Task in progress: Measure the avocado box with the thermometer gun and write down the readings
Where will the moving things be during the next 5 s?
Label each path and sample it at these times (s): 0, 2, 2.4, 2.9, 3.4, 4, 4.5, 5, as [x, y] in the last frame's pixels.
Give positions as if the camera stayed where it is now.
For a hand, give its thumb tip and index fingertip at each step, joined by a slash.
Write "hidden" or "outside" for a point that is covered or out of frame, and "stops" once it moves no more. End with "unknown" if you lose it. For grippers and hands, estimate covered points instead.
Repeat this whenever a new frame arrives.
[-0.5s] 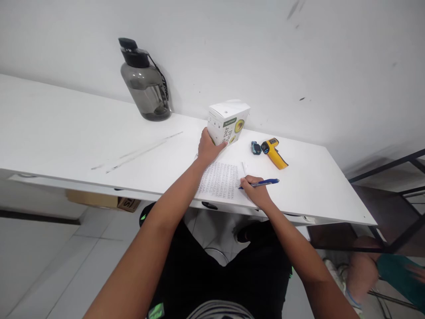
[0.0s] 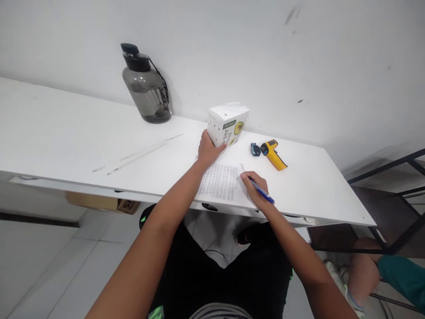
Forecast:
white avocado box: [228, 125] [225, 126] [223, 127] [230, 132] [232, 133] [235, 131] stops
blue pen: [260, 191] [229, 178] stops
yellow thermometer gun: [272, 152] [273, 147] [273, 140] [256, 144] [257, 145] [259, 145] [262, 145] [263, 144]
left hand: [226, 145]/[212, 130] [227, 148]/[208, 128] [225, 148]/[208, 131] [230, 152]/[215, 135] stops
right hand: [243, 175]/[241, 176] [266, 155]/[274, 153] [263, 150]/[267, 145] [252, 157]/[253, 147] [252, 157]/[253, 147] stops

